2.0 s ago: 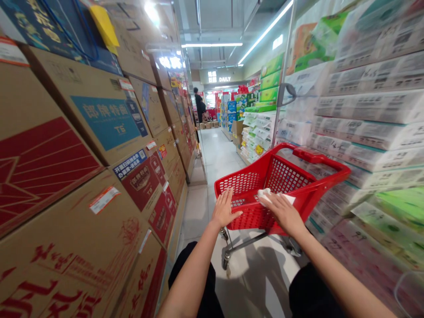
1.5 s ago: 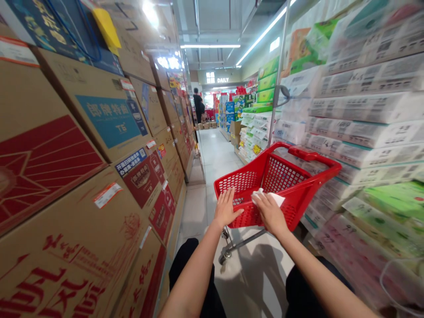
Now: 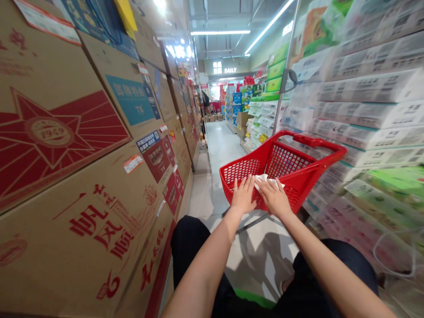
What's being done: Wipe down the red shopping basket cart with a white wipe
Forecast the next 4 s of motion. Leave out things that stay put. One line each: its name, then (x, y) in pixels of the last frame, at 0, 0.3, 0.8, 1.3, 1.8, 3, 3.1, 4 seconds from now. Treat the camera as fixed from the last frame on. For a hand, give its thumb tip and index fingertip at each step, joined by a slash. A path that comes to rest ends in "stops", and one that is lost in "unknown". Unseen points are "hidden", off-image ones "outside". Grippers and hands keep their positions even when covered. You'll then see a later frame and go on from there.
red shopping basket cart: (277, 178) (276, 178) (277, 178) (277, 177) (279, 175) (273, 177) (272, 176) (263, 174)
white wipe: (268, 182) (292, 174) (291, 174) (275, 182) (263, 186) (274, 184) (263, 187) (257, 189)
left hand: (255, 201)/(255, 177) (257, 202)/(255, 178) (258, 204)/(257, 179) (259, 204)/(258, 179) (254, 203)/(252, 180) stops
right hand: (262, 192)/(256, 180) (284, 182)/(279, 171) (289, 184)/(282, 171) (277, 195)/(269, 182) (262, 202)/(254, 188) (273, 198)/(266, 185) (263, 204)/(255, 190) (259, 202)/(249, 191)

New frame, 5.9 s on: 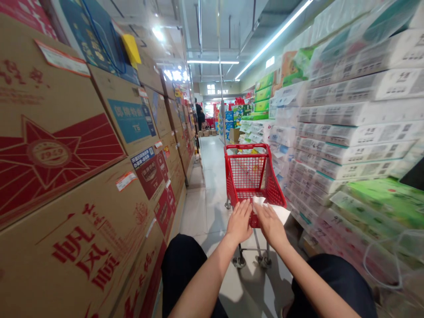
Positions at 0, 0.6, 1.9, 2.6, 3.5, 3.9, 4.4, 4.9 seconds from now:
red shopping basket cart: (252, 185) (255, 186) (255, 187) (255, 187) (249, 191) (245, 189) (244, 189) (253, 193)
white wipe: (273, 210) (282, 210) (286, 209) (286, 213) (270, 211) (246, 204) (252, 194) (257, 192)
left hand: (250, 227)/(253, 205) (259, 232)/(258, 205) (257, 228)/(258, 206) (260, 233)/(261, 207) (238, 216)/(233, 199) (239, 208)/(234, 193) (243, 212)/(235, 194) (219, 203)/(218, 191)
right hand: (263, 218)/(255, 201) (271, 220)/(266, 204) (275, 222)/(270, 204) (273, 224)/(268, 207) (264, 224)/(257, 211) (249, 216)/(239, 207) (250, 200)/(245, 196) (262, 199)/(253, 192)

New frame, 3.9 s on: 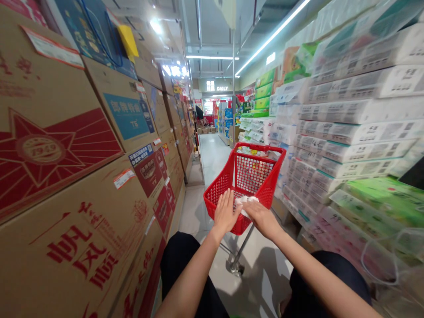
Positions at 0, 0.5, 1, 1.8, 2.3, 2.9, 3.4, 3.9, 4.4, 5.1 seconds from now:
red shopping basket cart: (245, 187) (244, 187) (253, 191) (262, 195) (264, 193) (267, 194) (267, 189) stops
white wipe: (246, 202) (252, 193) (257, 190) (284, 187) (278, 187) (269, 191) (264, 191) (280, 184) (271, 186) (273, 186)
left hand: (240, 206)/(234, 191) (243, 211)/(235, 192) (219, 201)/(218, 189) (243, 207)/(237, 190) (255, 209)/(253, 190) (256, 211)/(255, 191) (246, 212)/(243, 192) (244, 213)/(244, 193) (240, 214)/(241, 190) (235, 208)/(236, 192)
right hand: (250, 214)/(239, 205) (251, 198)/(246, 194) (262, 197)/(254, 190) (285, 200)/(273, 186) (279, 200)/(266, 188) (268, 202)/(258, 189) (262, 201)/(252, 188) (279, 196)/(270, 183) (273, 197)/(262, 185) (276, 199)/(265, 186)

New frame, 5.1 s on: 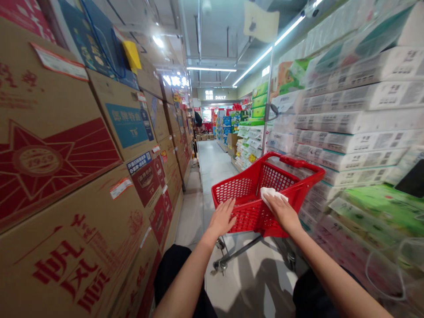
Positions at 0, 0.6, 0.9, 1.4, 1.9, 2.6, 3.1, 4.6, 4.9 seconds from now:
red shopping basket cart: (264, 197) (264, 198) (262, 197) (258, 193) (253, 192) (251, 191) (251, 190) (255, 196) (253, 195)
white wipe: (272, 194) (255, 207) (273, 197) (263, 207) (272, 214) (279, 208) (269, 215) (304, 213) (287, 209)
left hand: (235, 217)/(235, 201) (238, 228)/(240, 206) (236, 222)/(239, 209) (255, 229)/(254, 208) (250, 228)/(247, 209) (237, 227)/(246, 209) (252, 232)/(253, 208) (252, 216)/(256, 195) (257, 220)/(259, 198)
right hand: (276, 208)/(264, 194) (260, 222)/(249, 208) (277, 212)/(269, 198) (267, 225)/(254, 211) (270, 229)/(258, 213) (275, 223)/(270, 209) (256, 225)/(252, 209) (288, 220)/(292, 204) (264, 214)/(266, 199)

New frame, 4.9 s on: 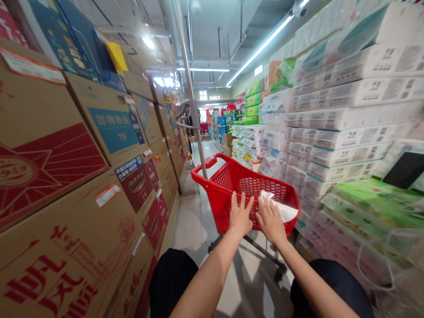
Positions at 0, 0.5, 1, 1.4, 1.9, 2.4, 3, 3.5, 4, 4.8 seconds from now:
red shopping basket cart: (246, 195) (246, 197) (245, 199) (244, 199) (245, 196) (246, 195) (241, 193) stops
white wipe: (280, 208) (295, 211) (270, 206) (289, 212) (270, 206) (290, 215) (262, 221) (274, 211) (255, 217) (268, 210)
left hand: (251, 220)/(252, 197) (253, 224)/(255, 200) (250, 222)/(251, 198) (247, 221)/(251, 200) (248, 218)/(251, 199) (250, 211)/(246, 194) (247, 208)/(235, 196) (247, 207)/(238, 195) (241, 205)/(236, 196) (238, 211)/(241, 197)
right hand: (258, 214)/(259, 198) (277, 216)/(277, 200) (256, 211)/(251, 198) (271, 217)/(268, 201) (253, 211)/(250, 197) (281, 220)/(280, 210) (259, 228)/(250, 211) (280, 218)/(271, 208) (256, 227)/(247, 215) (271, 221)/(264, 209)

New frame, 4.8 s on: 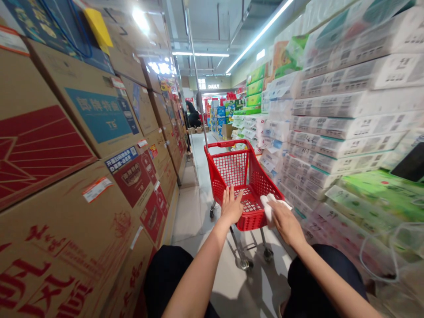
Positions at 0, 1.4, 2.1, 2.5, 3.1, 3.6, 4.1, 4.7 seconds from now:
white wipe: (272, 204) (254, 209) (252, 187) (249, 191) (245, 198) (245, 203) (238, 206) (246, 201)
left hand: (240, 205)/(243, 191) (231, 202)/(232, 188) (239, 208)/(235, 190) (239, 209)/(234, 190) (240, 209)/(234, 190) (240, 210)/(234, 189) (238, 207)/(232, 189) (238, 206)/(232, 188)
right hand: (274, 215)/(267, 202) (261, 225)/(248, 211) (260, 195)/(252, 185) (250, 212)/(241, 195) (252, 197)/(244, 185) (243, 205)/(240, 193) (246, 224)/(235, 209) (252, 205)/(242, 201)

